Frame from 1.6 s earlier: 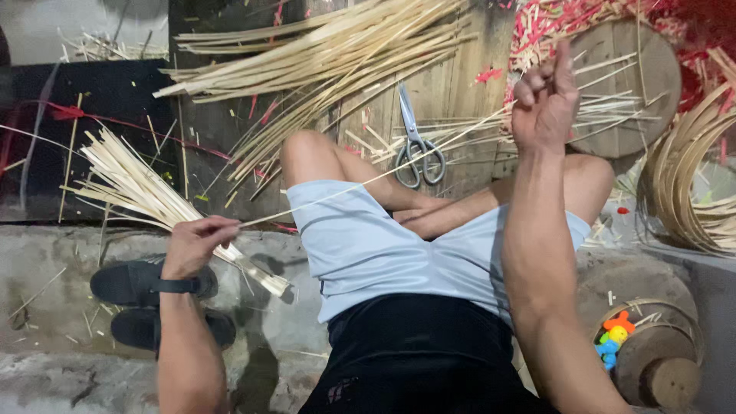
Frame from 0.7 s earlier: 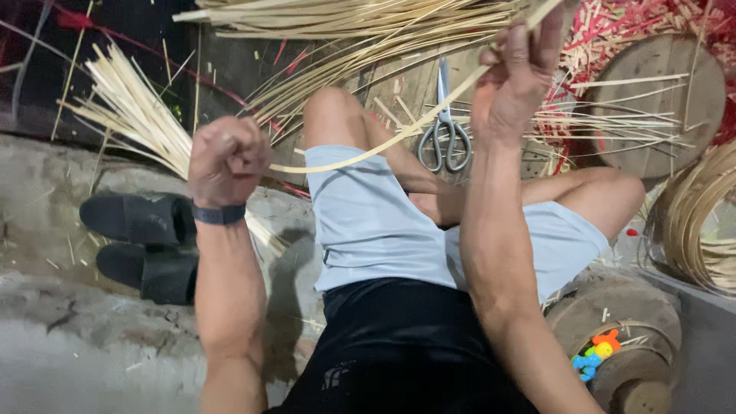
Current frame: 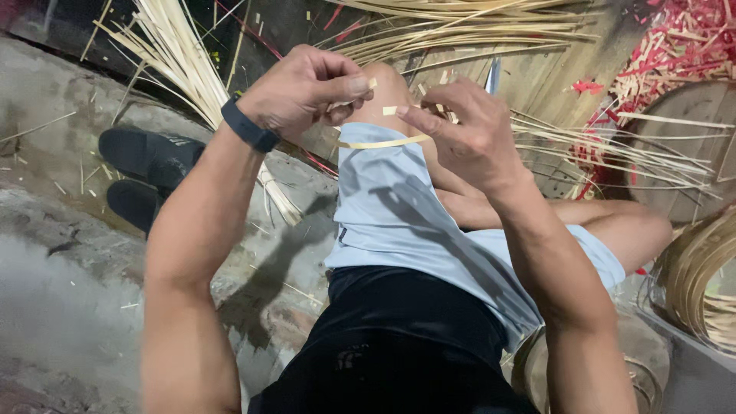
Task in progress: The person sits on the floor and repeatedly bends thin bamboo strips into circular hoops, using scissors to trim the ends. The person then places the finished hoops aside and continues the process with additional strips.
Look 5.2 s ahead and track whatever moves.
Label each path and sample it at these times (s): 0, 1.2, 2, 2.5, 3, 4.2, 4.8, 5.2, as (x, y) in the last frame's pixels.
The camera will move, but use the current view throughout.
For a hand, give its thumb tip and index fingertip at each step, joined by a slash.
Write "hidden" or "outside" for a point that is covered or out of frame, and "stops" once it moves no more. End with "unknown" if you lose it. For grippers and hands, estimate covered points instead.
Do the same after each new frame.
flat bamboo hoop strip: (385, 143) (384, 129) (372, 87) (432, 59) (457, 65) (492, 125) (490, 92) (532, 149)
thin bamboo binding strip: hidden hidden hidden hidden (458, 121) (442, 112) (536, 116) (535, 94)
left hand: (365, 84)/(361, 99) (381, 135)/(371, 151) (309, 89)/(320, 104) (390, 93)/(398, 102) (422, 101)/(434, 109) (449, 144)/(452, 148) (451, 115)/(454, 123) (474, 165)/(484, 174)
right hand: (432, 116)/(401, 113) (388, 145)/(390, 130) (504, 162)/(505, 154) (533, 132)/(530, 128) (495, 141)/(500, 144) (446, 101)/(452, 113) (495, 149)/(493, 155) (484, 86)/(475, 96)

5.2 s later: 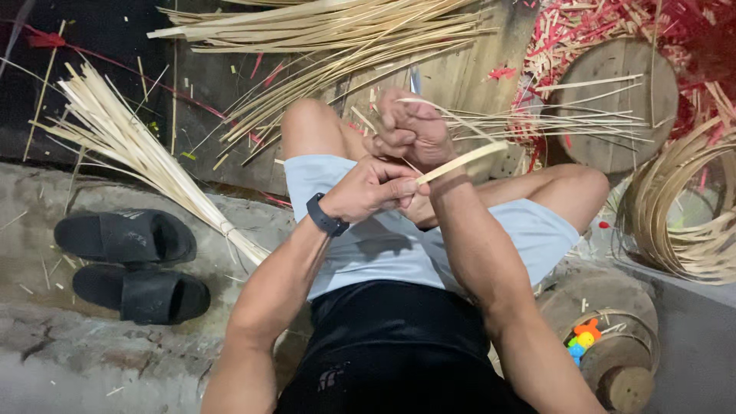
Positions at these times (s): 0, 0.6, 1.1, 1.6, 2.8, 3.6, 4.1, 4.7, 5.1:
flat bamboo hoop strip: (462, 161) (320, 59) (388, 102) (472, 181) (399, 107) (439, 111) (420, 187) (392, 184) (372, 170)
thin bamboo binding strip: (449, 114) (427, 116) (365, 120) (466, 132) (399, 125) (389, 127) (402, 180) (375, 275) (360, 290)
left hand: (415, 185)/(427, 191) (314, 97)/(326, 104) (380, 155)/(382, 153) (422, 199)/(432, 207) (395, 156)/(404, 144) (396, 144)/(393, 130) (377, 144)/(384, 143) (398, 143)/(401, 151) (391, 132)/(401, 136)
right hand: (403, 115)/(398, 125) (512, 136)/(493, 148) (380, 154)/(380, 141) (406, 109)/(404, 113) (411, 158)/(414, 140) (390, 143)/(379, 133) (385, 158)/(381, 152) (407, 146)/(416, 139) (408, 142)/(410, 138)

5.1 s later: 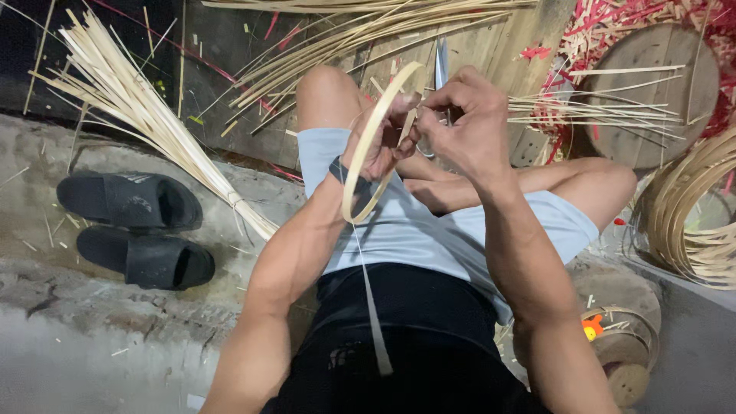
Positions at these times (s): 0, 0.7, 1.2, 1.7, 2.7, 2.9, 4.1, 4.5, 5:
flat bamboo hoop strip: (382, 140) (417, 75) (420, 89) (327, 33) (374, 45) (386, 47) (399, 67) (362, 67) (378, 97)
thin bamboo binding strip: (363, 270) (374, 93) (366, 131) (423, 17) (382, 64) (401, 60) (446, 57) (477, 65) (477, 65)
metal scissors: (442, 78) (442, 78) (442, 78) (442, 78) (431, 173) (431, 162) (427, 157) (439, 142) (455, 100)
left hand: (406, 98)/(416, 103) (375, 98)/(375, 84) (367, 106)/(377, 91) (316, 39)/(324, 35) (357, 67)/(362, 57) (368, 82)/(372, 71) (376, 94)/(380, 86) (345, 76)/(346, 74) (333, 64)/(335, 76)
right hand: (426, 111)/(428, 106) (395, 99)/(386, 106) (375, 175)/(389, 193) (531, 85)/(508, 80) (429, 195)/(453, 187) (420, 185)/(450, 180) (418, 186)/(445, 180) (428, 162)/(450, 163) (469, 108)/(482, 107)

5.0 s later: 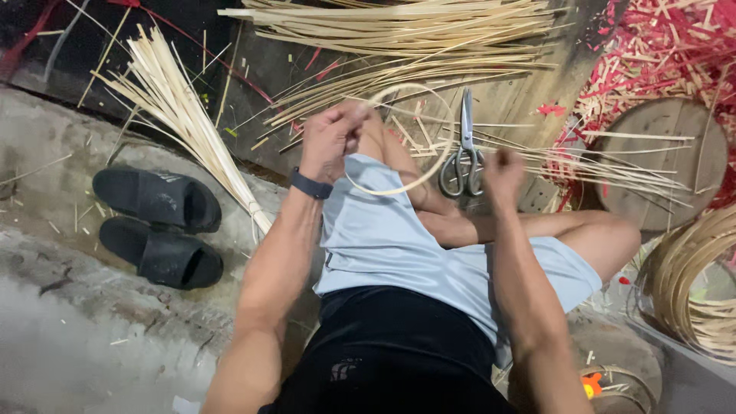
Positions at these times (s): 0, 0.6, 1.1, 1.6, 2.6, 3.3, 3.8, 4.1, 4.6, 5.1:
flat bamboo hoop strip: (399, 139) (435, 201) (434, 205) (444, 177) (435, 168) hidden hidden hidden hidden hidden
flat bamboo hoop strip: hidden hidden hidden hidden hidden hidden hidden (405, 40) (399, 72) (430, 128)
left hand: (362, 108)/(363, 118) (422, 92)/(431, 146) (429, 96)/(424, 146) (422, 110)/(405, 137) (399, 102)/(402, 122) (310, 119)/(306, 108) (305, 105)/(304, 100) (276, 81)/(274, 73) (267, 122)/(266, 112) (268, 172)/(268, 167)
right hand: (480, 156)/(492, 156) (438, 155)/(425, 136) (431, 142)/(431, 132) (489, 120)/(473, 139) (485, 145)/(479, 142) (511, 96)/(502, 99) (476, 137)/(465, 142) (482, 129)/(470, 133) (536, 88)/(515, 80) (593, 99)/(573, 82)

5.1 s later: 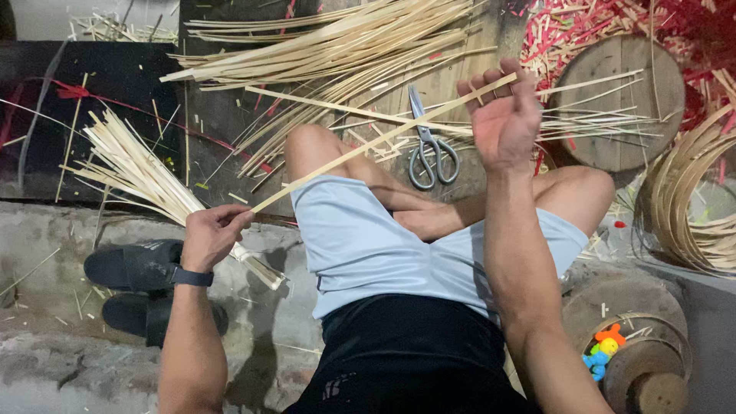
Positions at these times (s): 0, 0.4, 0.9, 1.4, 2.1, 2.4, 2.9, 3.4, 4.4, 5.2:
flat bamboo hoop strip: (385, 138) (395, 140) (328, 178) (311, 186) (326, 179) (330, 163) (289, 111) (266, 107) (321, 103) (376, 113)
thin bamboo binding strip: hidden hidden hidden hidden hidden hidden hidden (318, 114) (347, 146) (385, 129)
left hand: (248, 214)/(247, 209) (224, 225)/(227, 220) (204, 157)/(225, 155) (321, 148)/(323, 154) (334, 170)/(339, 181) (307, 162)/(327, 165) (225, 142)/(243, 145) (223, 143)/(240, 141) (310, 151)/(322, 149) (390, 157)/(392, 153)
right hand: (527, 75)/(505, 64) (519, 67)/(511, 36) (382, 98)/(386, 95) (352, 164)/(319, 164) (344, 173)/(335, 162) (353, 129)/(359, 117) (380, 82)/(381, 72) (384, 97)/(383, 92) (389, 148)/(392, 148) (401, 141)/(404, 127)

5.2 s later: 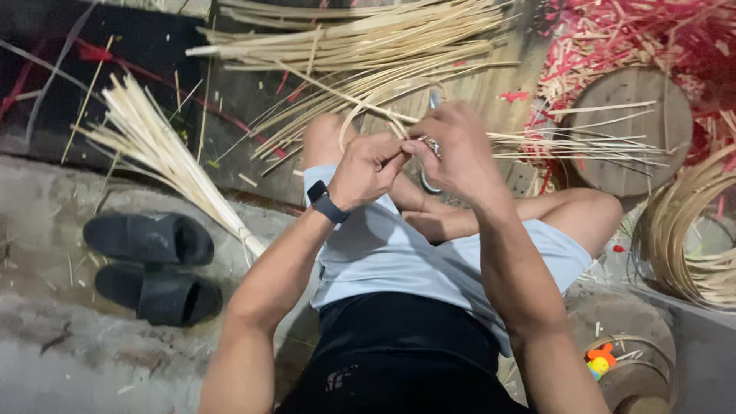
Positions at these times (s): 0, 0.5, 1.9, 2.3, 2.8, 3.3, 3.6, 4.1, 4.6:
flat bamboo hoop strip: (391, 113) (477, 198) (420, 102) (474, 139) (420, 105) (448, 130) (475, 177) (370, 148) (354, 155)
thin bamboo binding strip: (399, 129) (469, 171) (433, 146) (502, 164) (437, 121) (377, 133) (407, 210) (377, 207) (446, 154)
left hand: (401, 157)/(404, 153) (430, 210)/(432, 218) (406, 163)/(408, 158) (418, 176)/(425, 183) (407, 164)/(421, 154) (422, 154)/(417, 141) (420, 156)/(419, 144) (401, 148)/(405, 148) (405, 149)/(414, 148)
right hand: (414, 141)/(418, 128) (420, 144)/(419, 153) (426, 152)/(430, 141) (440, 138)/(434, 134) (427, 157)/(431, 148) (438, 144)/(419, 142) (416, 144)/(410, 146) (426, 163)/(421, 157) (452, 169)/(448, 144)

